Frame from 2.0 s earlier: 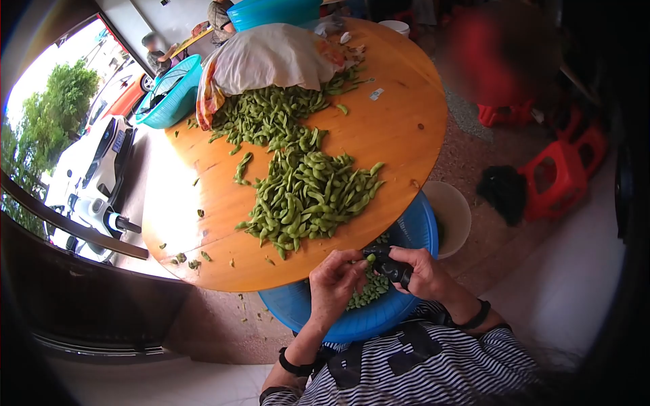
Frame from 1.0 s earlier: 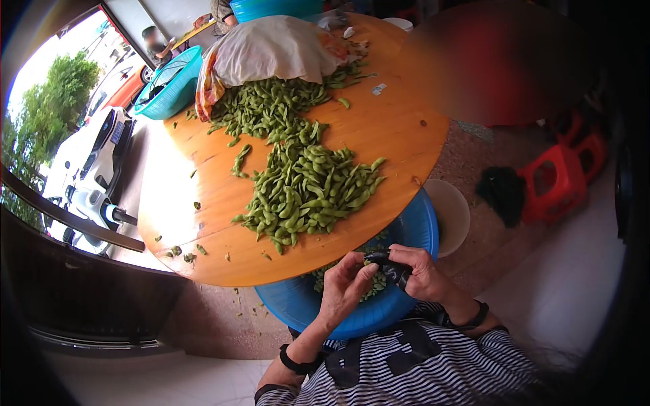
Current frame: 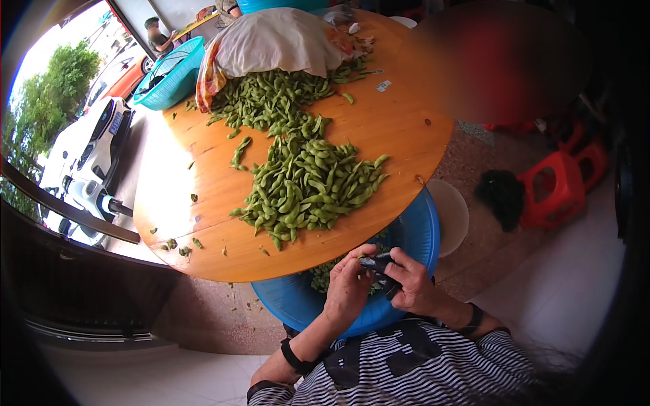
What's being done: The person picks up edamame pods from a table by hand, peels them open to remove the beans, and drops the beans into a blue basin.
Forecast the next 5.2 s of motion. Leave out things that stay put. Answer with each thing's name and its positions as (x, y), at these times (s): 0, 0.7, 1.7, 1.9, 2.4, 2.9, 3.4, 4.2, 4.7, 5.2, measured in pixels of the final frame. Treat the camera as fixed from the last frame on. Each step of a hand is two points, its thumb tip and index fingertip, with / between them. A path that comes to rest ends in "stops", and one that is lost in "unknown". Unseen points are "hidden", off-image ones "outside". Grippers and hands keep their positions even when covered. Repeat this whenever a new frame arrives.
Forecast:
black handheld peeling tool: (385, 272) (402, 257) (402, 257) (449, 228) (467, 206) (400, 252) (407, 263) (477, 210) (419, 232) (394, 244)
green edamame pod: (363, 259) (386, 256) (388, 265) (429, 243) hidden hidden hidden hidden hidden hidden
green edamame pod: hidden hidden hidden hidden hidden (377, 232) (385, 251) hidden hidden hidden
green edamame pod: hidden hidden hidden hidden hidden hidden hidden hidden (389, 211) (372, 231)
left hand: (363, 258)/(370, 247) (378, 260)/(389, 254) (381, 268)/(390, 258) (384, 275)/(391, 267) (354, 207)/(355, 204) (371, 243)/(370, 239) (378, 260)/(369, 254) (353, 217)/(357, 207) (376, 221)/(376, 210) (365, 245)/(361, 240)
right hand: (394, 290)/(382, 268) (400, 261)/(397, 250) (406, 263)/(402, 252) (447, 234)/(440, 221) (478, 224)/(469, 199) (410, 261)/(386, 255) (414, 255)/(386, 256) (483, 220)/(479, 207) (434, 245)/(410, 242) (405, 252)/(383, 251)

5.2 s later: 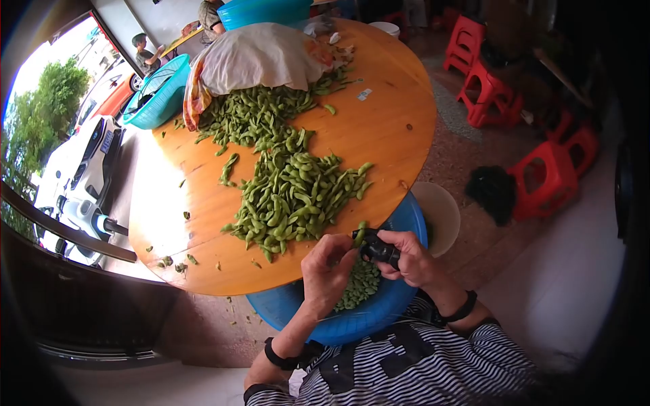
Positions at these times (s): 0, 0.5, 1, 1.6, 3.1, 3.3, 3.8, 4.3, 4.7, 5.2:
black handheld peeling tool: (380, 250) (389, 258) (394, 277) (376, 276) (388, 265) (386, 269) (388, 267) (389, 267) (389, 268) (384, 275)
green edamame pod: (359, 239) (366, 251) (368, 270) (356, 264) hidden hidden hidden hidden hidden hidden
green edamame pod: (363, 226) (363, 226) (363, 226) (363, 226) (367, 258) (362, 259) (365, 264) (363, 263) (367, 266) (358, 269)
left hand: (352, 252)/(348, 248) (358, 260)/(354, 258) (379, 274)/(372, 264) (356, 267)/(366, 249) (363, 263)/(363, 260) (361, 264)/(361, 261) (360, 264)/(363, 268) (369, 264)/(365, 266) (361, 266)/(368, 267) (363, 274)/(367, 265)
right hand: (392, 257)/(369, 257) (393, 258)/(372, 262) (404, 284)/(383, 276) (384, 293)/(371, 268) (399, 275)/(378, 264) (396, 278)/(378, 271) (396, 272)/(373, 268) (396, 273)/(371, 265) (399, 276)/(378, 270) (396, 291)/(381, 270)

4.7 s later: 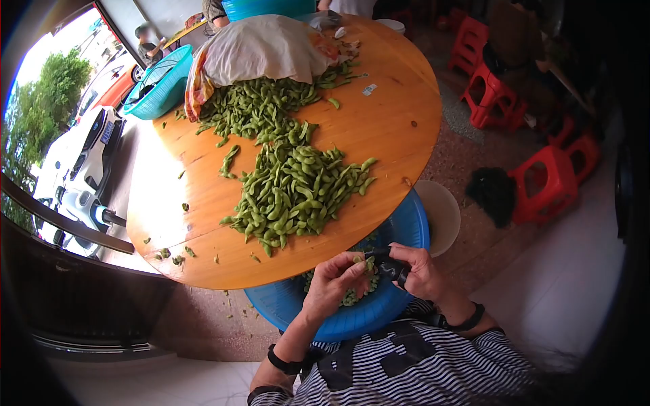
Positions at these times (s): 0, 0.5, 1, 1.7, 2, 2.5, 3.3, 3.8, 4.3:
black handheld peeling tool: (391, 266) (385, 273) (388, 270) (464, 216) (441, 226) (392, 255) (393, 264) (389, 267) (385, 273)
green edamame pod: hidden hidden hidden hidden hidden (369, 245) (371, 254) (365, 261) (361, 265)
left hand: (362, 263)/(369, 264) (364, 271)/(369, 262) (365, 269)/(368, 256) (371, 194)/(367, 187) (366, 210)/(366, 201) (366, 250)/(367, 251) (373, 263)/(365, 254) (362, 264)/(366, 271) (362, 272)/(366, 265)
right hand: (401, 274)/(380, 267) (397, 289)/(383, 268) (399, 283)/(388, 263) (470, 226)/(465, 207) (452, 239)/(442, 221) (400, 263)/(379, 256) (401, 273)/(380, 265) (402, 277)/(382, 266) (400, 288)/(380, 265)

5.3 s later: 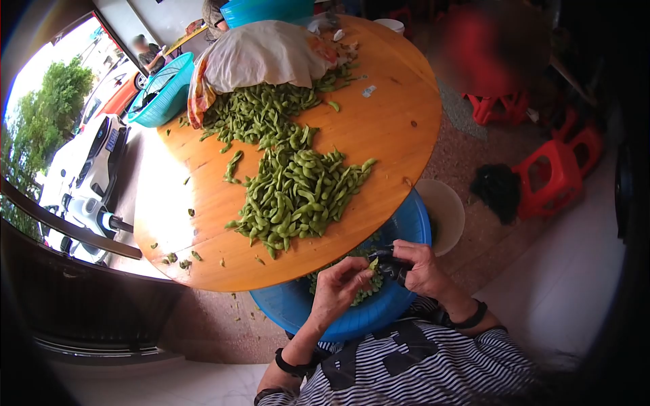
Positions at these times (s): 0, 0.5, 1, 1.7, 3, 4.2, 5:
black handheld peeling tool: (393, 264) (391, 266) (394, 262) (396, 263) (463, 213) (381, 258) (381, 267)
green edamame pod: hidden hidden hidden hidden hidden (359, 247) (363, 264)
left hand: (370, 272)/(370, 268) (370, 277)/(369, 276) (371, 272)/(368, 272) (377, 272)/(372, 262) (348, 226)/(345, 216) (352, 258)/(348, 256) (369, 265)/(362, 254)
right hand: (403, 275)/(387, 260) (398, 275)/(387, 263) (390, 271)/(379, 260) (401, 269)/(379, 253) (468, 221)/(465, 206) (391, 257)/(367, 264) (391, 275)/(367, 262)

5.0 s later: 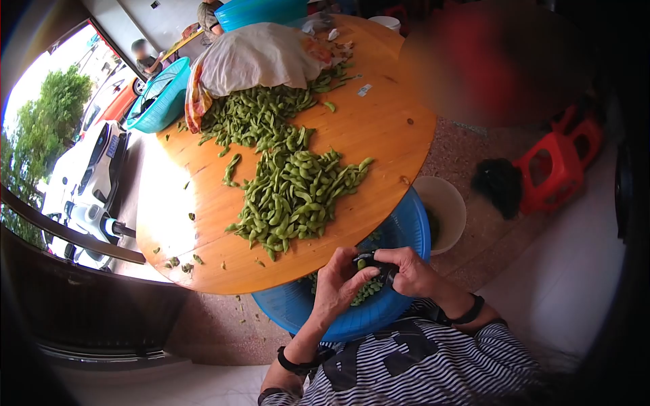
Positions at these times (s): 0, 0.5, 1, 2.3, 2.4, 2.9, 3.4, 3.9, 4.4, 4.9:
black handheld peeling tool: (380, 266) (379, 267) (382, 262) (382, 261) (382, 260) (387, 264) (384, 270) (380, 271) (380, 271) (424, 233)
green edamame pod: hidden hidden hidden (360, 250) (362, 250) (365, 255) (364, 270) (361, 267) (358, 268) (413, 223)
left hand: (367, 265)/(360, 254) (355, 265)/(367, 249) (359, 264)/(371, 255) (354, 261)/(350, 257) (353, 260)/(351, 257) (359, 263)/(357, 266) (361, 273)/(360, 252) stops
right hand: (390, 274)/(366, 262) (393, 279)/(379, 265) (392, 275)/(375, 261) (391, 269)/(364, 262) (391, 267)/(364, 259) (389, 265)/(368, 264) (398, 276)/(369, 265) (391, 280)/(377, 265) (391, 282)/(374, 264) (434, 248)/(423, 230)

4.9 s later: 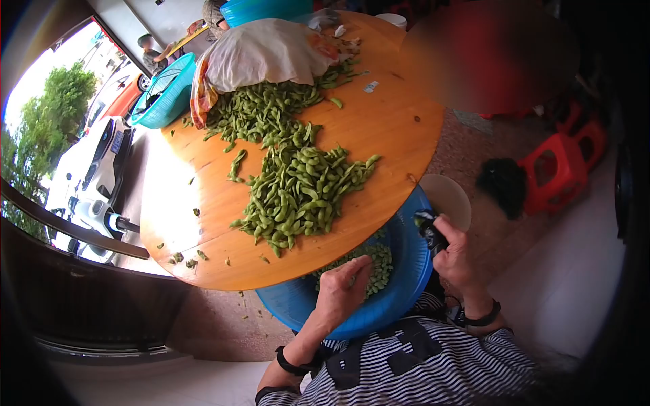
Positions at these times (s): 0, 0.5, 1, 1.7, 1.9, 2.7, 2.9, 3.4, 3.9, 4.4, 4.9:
black handheld peeling tool: (431, 231) (460, 211) (377, 255) (386, 259) (389, 261) (387, 262) (383, 264) (425, 239) (447, 219) (408, 238) (392, 257)
green edamame pod: hidden hidden (349, 242) (364, 260) (367, 260) (366, 258) (362, 256) (405, 232) hidden hidden hidden
small green edamame pod: hidden hidden (350, 219) (350, 219) (350, 219) (350, 219) (350, 219) (350, 219) (357, 229) (364, 240) (371, 251)
left hand: (366, 269)/(368, 260) (332, 234)/(325, 223) (343, 252)/(341, 248) (357, 266)/(355, 265) (358, 269)/(357, 268) (363, 260)/(365, 256) (365, 260)/(367, 255) (375, 282)/(382, 267) (346, 229)/(346, 214) (360, 225)/(359, 220) (366, 256)/(364, 255)
right hand: (440, 247)/(429, 229) (473, 222)/(464, 201) (392, 263)/(364, 249) (393, 262)/(367, 253) (399, 265)/(371, 263) (400, 273)/(384, 259) (395, 278)/(382, 261) (434, 253)/(419, 235) (461, 229)/(449, 209) (421, 252)/(409, 240) (405, 264)/(379, 259)

